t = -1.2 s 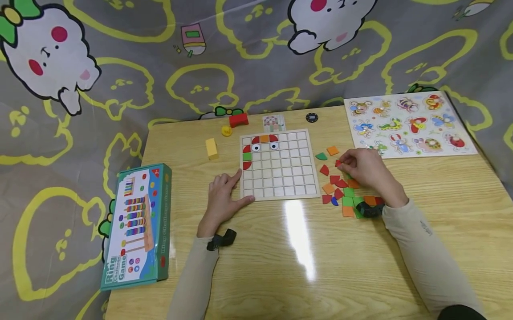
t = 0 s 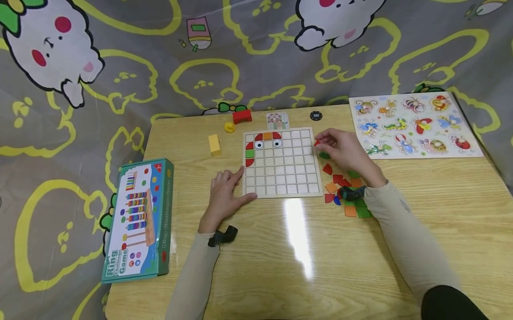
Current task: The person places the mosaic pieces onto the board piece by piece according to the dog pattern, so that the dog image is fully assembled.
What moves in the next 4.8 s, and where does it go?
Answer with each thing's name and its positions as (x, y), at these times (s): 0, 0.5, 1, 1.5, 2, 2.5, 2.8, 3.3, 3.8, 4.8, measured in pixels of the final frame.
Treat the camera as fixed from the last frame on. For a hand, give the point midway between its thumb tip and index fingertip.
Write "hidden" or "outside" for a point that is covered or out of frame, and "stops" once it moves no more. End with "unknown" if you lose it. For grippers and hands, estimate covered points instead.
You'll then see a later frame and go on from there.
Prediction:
red triangle tile: (317, 142) (269, 138) (267, 145) stops
red quarter-circle tile: (328, 169) (328, 169) (328, 169) (328, 169) (328, 169) (328, 168) (327, 167) (316, 144) (288, 146) (280, 152)
right hand: (323, 144) (276, 139) (272, 146) (276, 145) (336, 149) (333, 168) (333, 167) (320, 146) (292, 148) (288, 153)

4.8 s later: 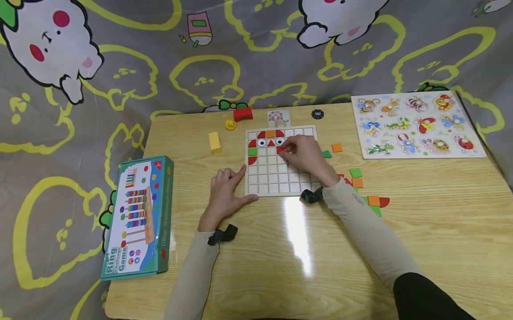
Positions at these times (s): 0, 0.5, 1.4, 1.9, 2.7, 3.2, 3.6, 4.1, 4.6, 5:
red quarter-circle tile: (341, 176) (341, 176) (337, 168) (290, 152) (281, 158) stops
red quarter-circle tile: (347, 181) (347, 181) (347, 181) (347, 181) (347, 181) (347, 181) (346, 179) (315, 143) (264, 149) (262, 151)
right hand: (289, 151) (322, 149) (347, 171) (301, 150) (290, 158) (345, 170) (351, 179) (321, 141) (272, 149) (270, 151)

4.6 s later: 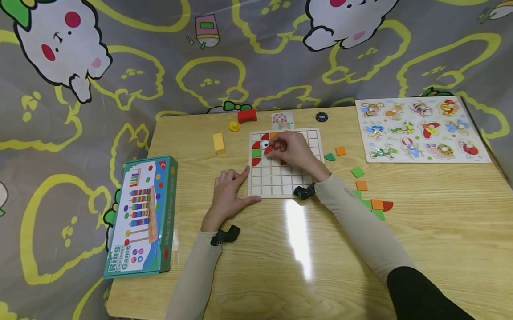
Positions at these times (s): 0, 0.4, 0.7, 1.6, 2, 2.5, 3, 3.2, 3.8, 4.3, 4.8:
red quarter-circle tile: (388, 205) (388, 205) (388, 205) (392, 206) (371, 185) (287, 157) (266, 161) stops
right hand: (276, 151) (274, 153) (279, 151) (394, 204) (374, 184) (296, 159) (273, 163) (274, 161) (286, 161) (352, 193) (357, 189)

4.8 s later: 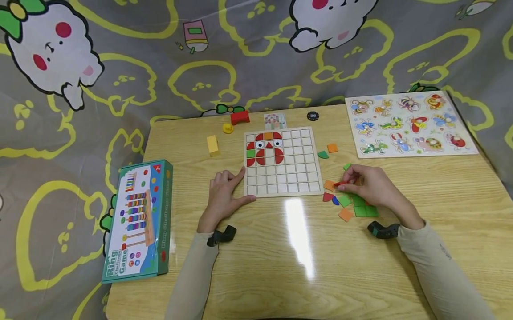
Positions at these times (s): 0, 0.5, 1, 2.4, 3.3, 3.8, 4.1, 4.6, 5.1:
red quarter-circle tile: (337, 185) (335, 172) hidden (339, 179) stops
orange square tile: (329, 185) (329, 185) (331, 178) (270, 160) stops
green square tile: (347, 166) (347, 166) (347, 166) (347, 166) (345, 167) (331, 160) (295, 161) (271, 168) (269, 169)
right hand: (348, 185) (339, 176) (334, 174) (299, 151) (354, 168) (334, 160) (302, 162) (278, 171) (279, 169)

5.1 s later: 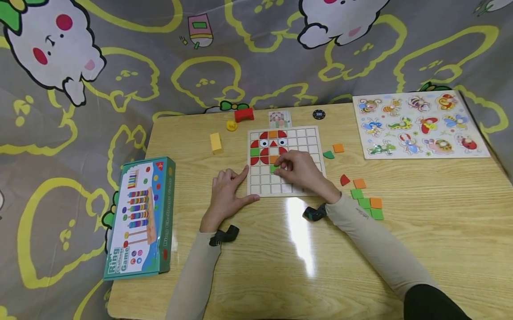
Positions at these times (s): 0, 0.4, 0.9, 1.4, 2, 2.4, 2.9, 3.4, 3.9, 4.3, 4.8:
green square tile: (357, 194) (357, 194) (358, 193) (357, 193) (343, 176) (290, 172) (275, 177) stops
green square tile: (365, 203) (365, 203) (365, 203) (365, 203) (365, 203) (365, 203) (365, 203) (363, 203) (362, 203) (355, 194) (288, 185)
right hand: (283, 169) (300, 163) (367, 194) (361, 195) (346, 176) (298, 174) (283, 180) (316, 177) (365, 203) (358, 194) (295, 187)

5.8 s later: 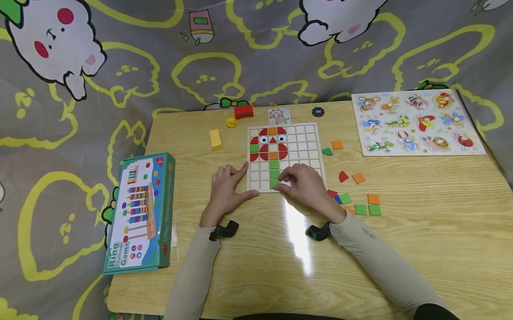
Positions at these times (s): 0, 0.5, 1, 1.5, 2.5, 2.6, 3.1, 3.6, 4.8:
orange square tile: (358, 178) (358, 178) (358, 178) (358, 178) (358, 178) (358, 178) (360, 178) (351, 168) (284, 164)
right hand: (286, 184) (286, 184) (331, 179) (304, 193) (283, 194) (290, 188) (363, 178) (354, 164) (295, 166)

